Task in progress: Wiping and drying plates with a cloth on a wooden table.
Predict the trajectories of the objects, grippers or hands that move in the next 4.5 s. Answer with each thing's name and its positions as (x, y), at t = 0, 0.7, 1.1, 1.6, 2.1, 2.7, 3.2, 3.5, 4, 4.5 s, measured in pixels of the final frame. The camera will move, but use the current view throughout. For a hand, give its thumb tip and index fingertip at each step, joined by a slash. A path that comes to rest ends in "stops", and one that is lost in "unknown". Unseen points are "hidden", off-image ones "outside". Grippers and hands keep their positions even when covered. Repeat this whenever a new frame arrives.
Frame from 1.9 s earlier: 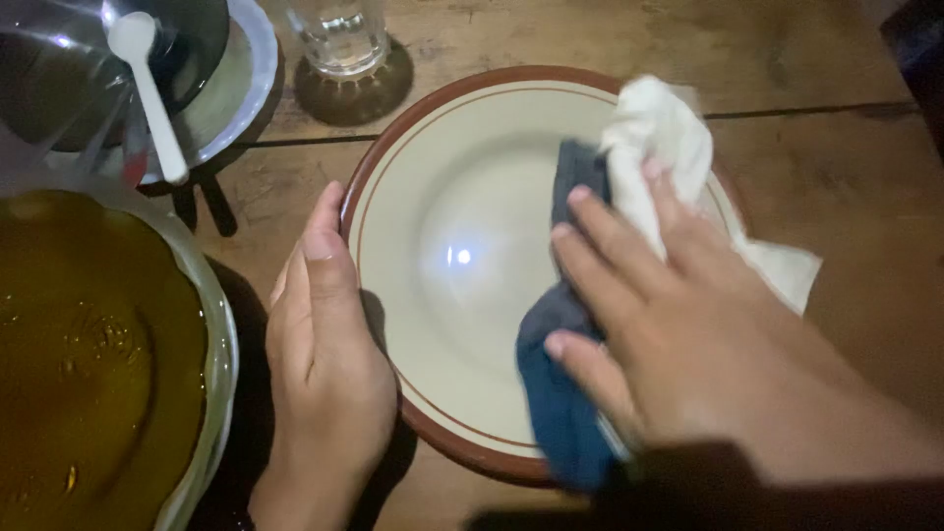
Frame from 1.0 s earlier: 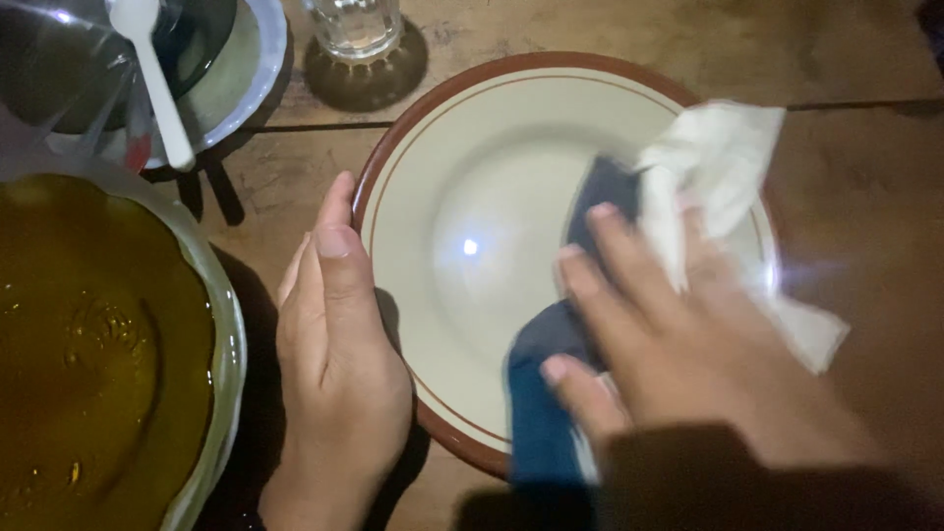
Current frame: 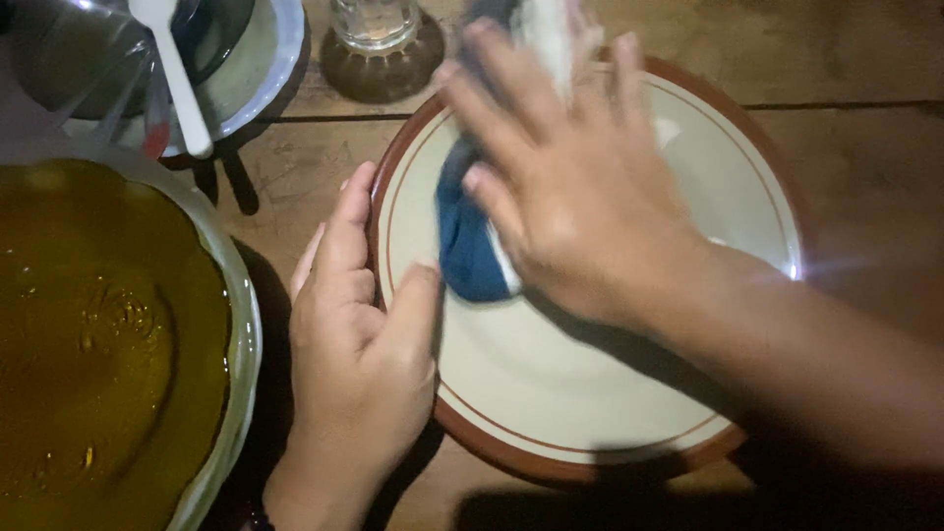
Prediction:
blue, grey and white cloth: (504, 145) (601, 128) (677, 184) (594, 152) (656, 180) (615, 139) (700, 177) (570, 282) (502, 297) (658, 161)
left hand: (423, 259)/(377, 164) (462, 274)/(377, 166) (458, 268)/(380, 174) (449, 242)/(395, 166) (451, 262)/(377, 160) (462, 246)/(363, 150) (458, 259)/(377, 152) (445, 252)/(381, 155) (393, 213)/(385, 160) (450, 249)/(381, 159)
right hand: (470, 185)/(451, 81) (552, 131)/(560, 13) (683, 172)/(736, 57) (583, 138)/(548, 46) (644, 178)/(701, 67) (598, 134)/(582, 35) (667, 217)/(733, 86) (510, 346)/(530, 217) (495, 402)/(451, 279) (623, 195)/(608, 67)

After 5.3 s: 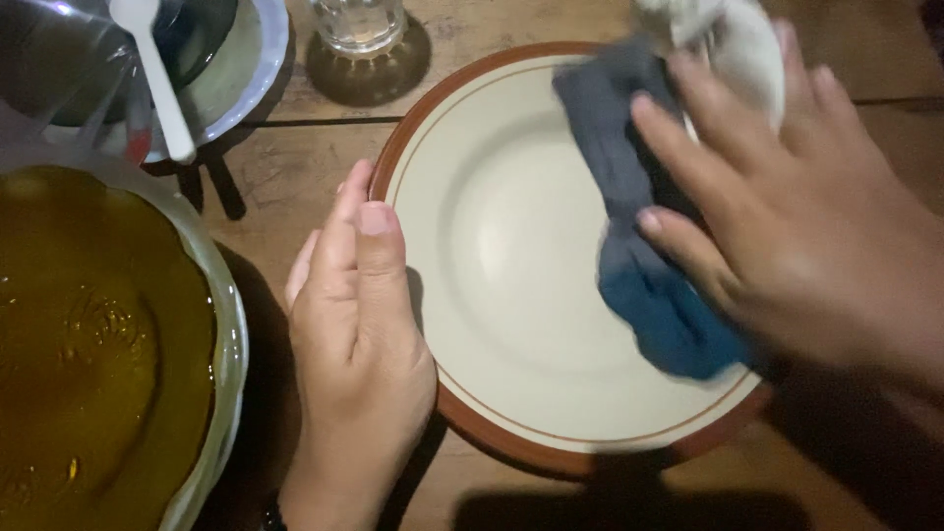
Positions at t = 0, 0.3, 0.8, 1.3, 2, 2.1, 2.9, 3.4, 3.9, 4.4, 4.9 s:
blue, grey and white cloth: (671, 184) (480, 176) (674, 235) (466, 244) (649, 221) (640, 169) (493, 223) (461, 153) (474, 101) (509, 98) (484, 81)
left hand: (381, 212)/(373, 161) (378, 215)/(373, 166) (377, 211)/(370, 161) (375, 217)/(385, 180) (380, 217)/(377, 167) stops
right hand: (653, 241)/(646, 115) (433, 237)/(441, 94) (663, 300)/(629, 186) (437, 334)/(424, 184) (627, 244)/(613, 174) (622, 145)/(624, 58) (455, 299)/(448, 200) (451, 207)/(433, 124) (462, 150)/(452, 73) (502, 121)/(492, 42) (484, 104)/(479, 43)

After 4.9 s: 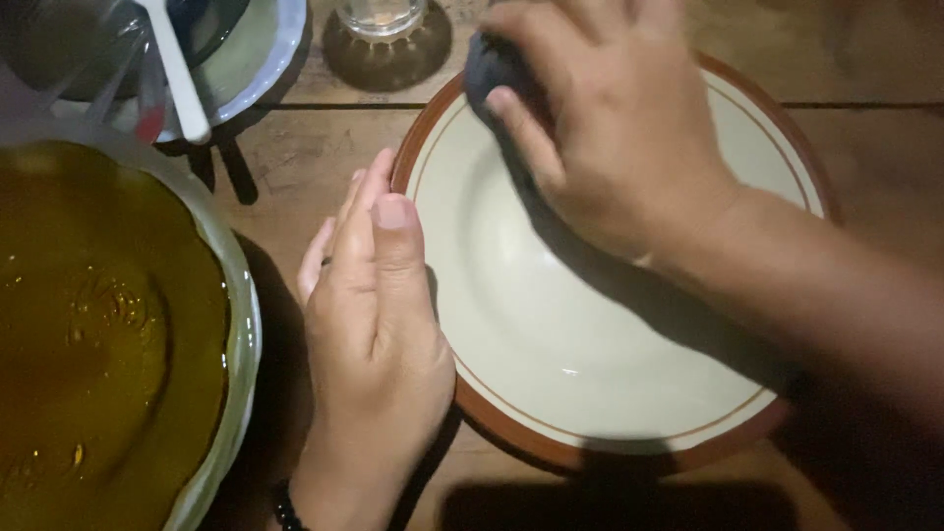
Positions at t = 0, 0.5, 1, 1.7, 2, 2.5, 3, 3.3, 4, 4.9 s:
blue, grey and white cloth: (509, 71) (484, 72) (529, 282) (602, 378) (677, 109) (549, 356) (556, 84) (464, 143) (500, 109) (520, 57)
left hand: (397, 206)/(395, 150) (399, 207)/(399, 149) (409, 206)/(405, 155) (415, 207)/(403, 154) (418, 209)/(404, 148) (399, 207)/(399, 155) (410, 210)/(395, 150) (402, 206)/(397, 146) stops
right hand: (508, 95)/(506, 31) (480, 100)/(468, 20) (547, 335)/(490, 254) (674, 420)/(578, 355) (687, 148)/(658, 49) (565, 416)/(518, 323) (557, 132)/(555, 40) (468, 215)/(450, 128) (503, 137)/(517, 51) (516, 93)/(517, 10)

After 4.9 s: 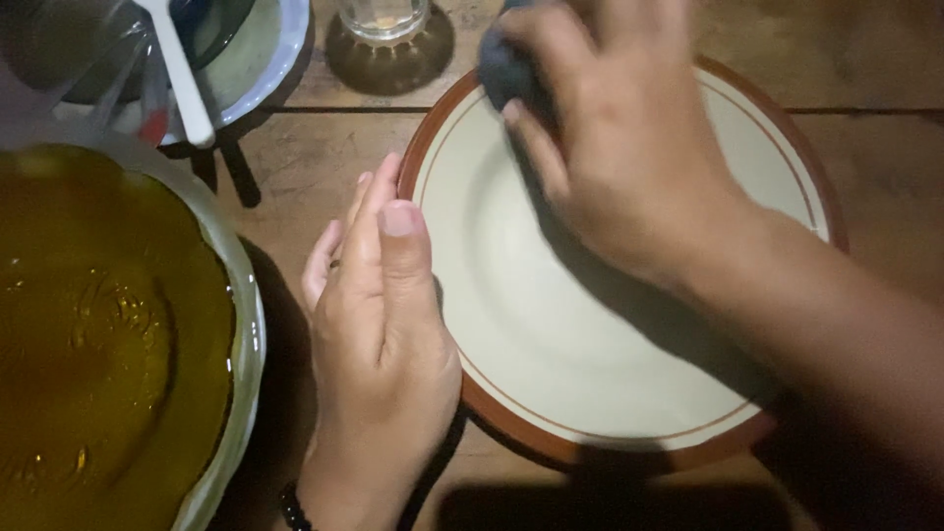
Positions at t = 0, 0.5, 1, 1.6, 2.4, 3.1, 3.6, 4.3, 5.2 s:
blue, grey and white cloth: (524, 66) (522, 389) (528, 99) (571, 151) (692, 230) (531, 56) (494, 99) (721, 223) (487, 346)
left hand: (405, 217)/(396, 155) (395, 218)/(404, 157) (398, 221)/(394, 155) (406, 216)/(399, 155) (487, 270)/(398, 156) (489, 270)/(407, 151) (491, 271)/(406, 156) (469, 265)/(391, 156) (366, 207)/(408, 155)
right hand: (519, 101)/(521, 20) (539, 444)/(493, 375) (518, 129)/(528, 57) (579, 211)/(561, 143) (705, 291)/(677, 215) (519, 98)/(529, 31) (488, 138)/(494, 73) (727, 260)/(750, 185) (496, 403)/(462, 313)

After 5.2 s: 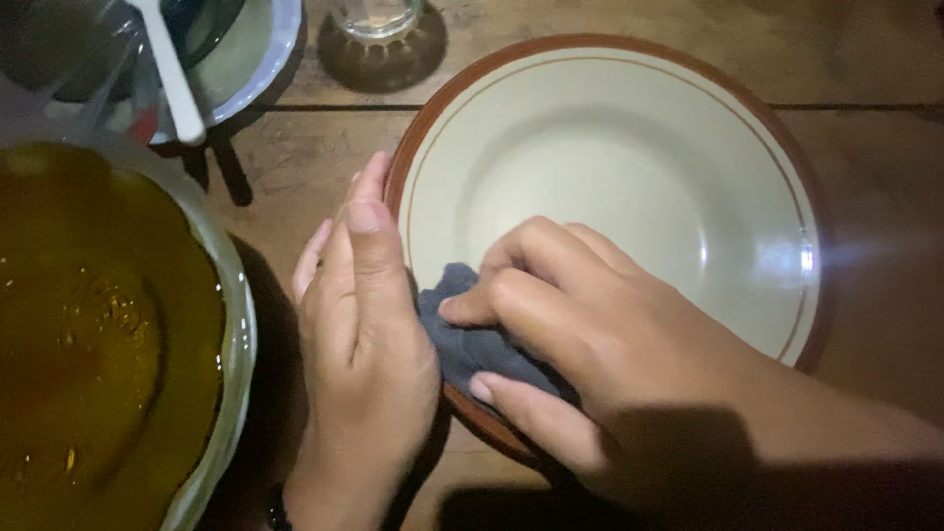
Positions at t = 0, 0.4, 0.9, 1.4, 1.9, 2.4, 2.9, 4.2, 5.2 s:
blue, grey and white cloth: (484, 342) (421, 156) (447, 329) (504, 400) (408, 210) (578, 409) (680, 360) (443, 118) (456, 123)
left hand: (361, 202)/(404, 152) (341, 200)/(435, 178) (286, 180)/(403, 141) (288, 185)/(403, 147) (293, 202)/(435, 174) (481, 254)/(409, 156) (468, 254)/(399, 153) (465, 256)/(412, 153) (376, 204)/(392, 165)
right hand: (493, 399)/(459, 310) (421, 214)/(410, 137) (469, 398)/(429, 323) (527, 461)/(481, 387) (404, 271)/(396, 188) (605, 471)/(551, 398) (735, 427)/(667, 353) (444, 173)/(433, 110) (444, 167)/(444, 99)

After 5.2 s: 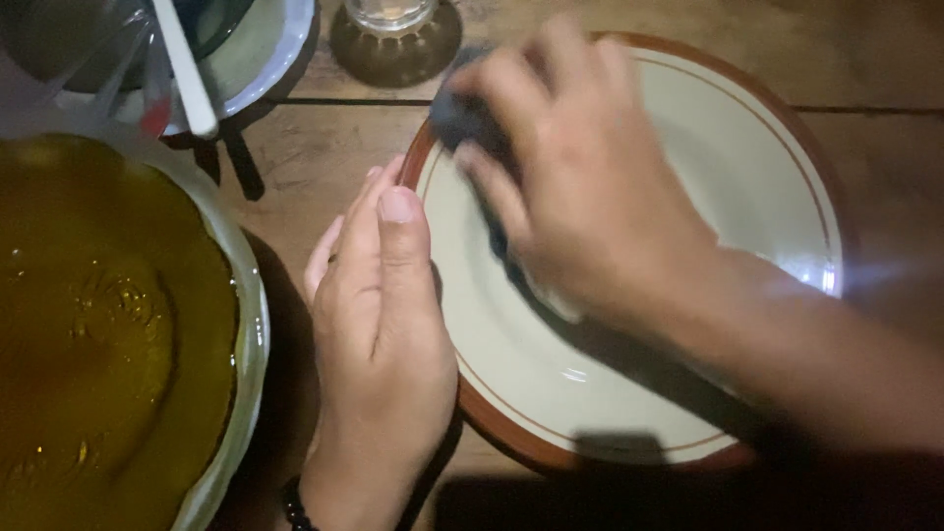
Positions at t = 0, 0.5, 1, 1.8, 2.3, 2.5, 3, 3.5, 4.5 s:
blue, grey and white cloth: (479, 118) (490, 83) (544, 235) (512, 266) (573, 143) (508, 277) (513, 180) (641, 106) (557, 60)
left hand: (400, 202)/(414, 161) (386, 200)/(438, 158) (392, 171)/(448, 146) (424, 203)/(428, 154) (434, 197)/(432, 149) (432, 199)/(425, 149) (431, 201)/(437, 150) (428, 203)/(430, 150) (424, 203)/(422, 148)
right hand: (465, 164)/(468, 93) (480, 106)/(481, 45) (569, 291)/(541, 236) (507, 322)/(503, 267) (554, 180)/(571, 132) (501, 335)/(505, 272) (492, 240)/(512, 178) (653, 149)/(656, 68) (557, 85)/(567, 36)

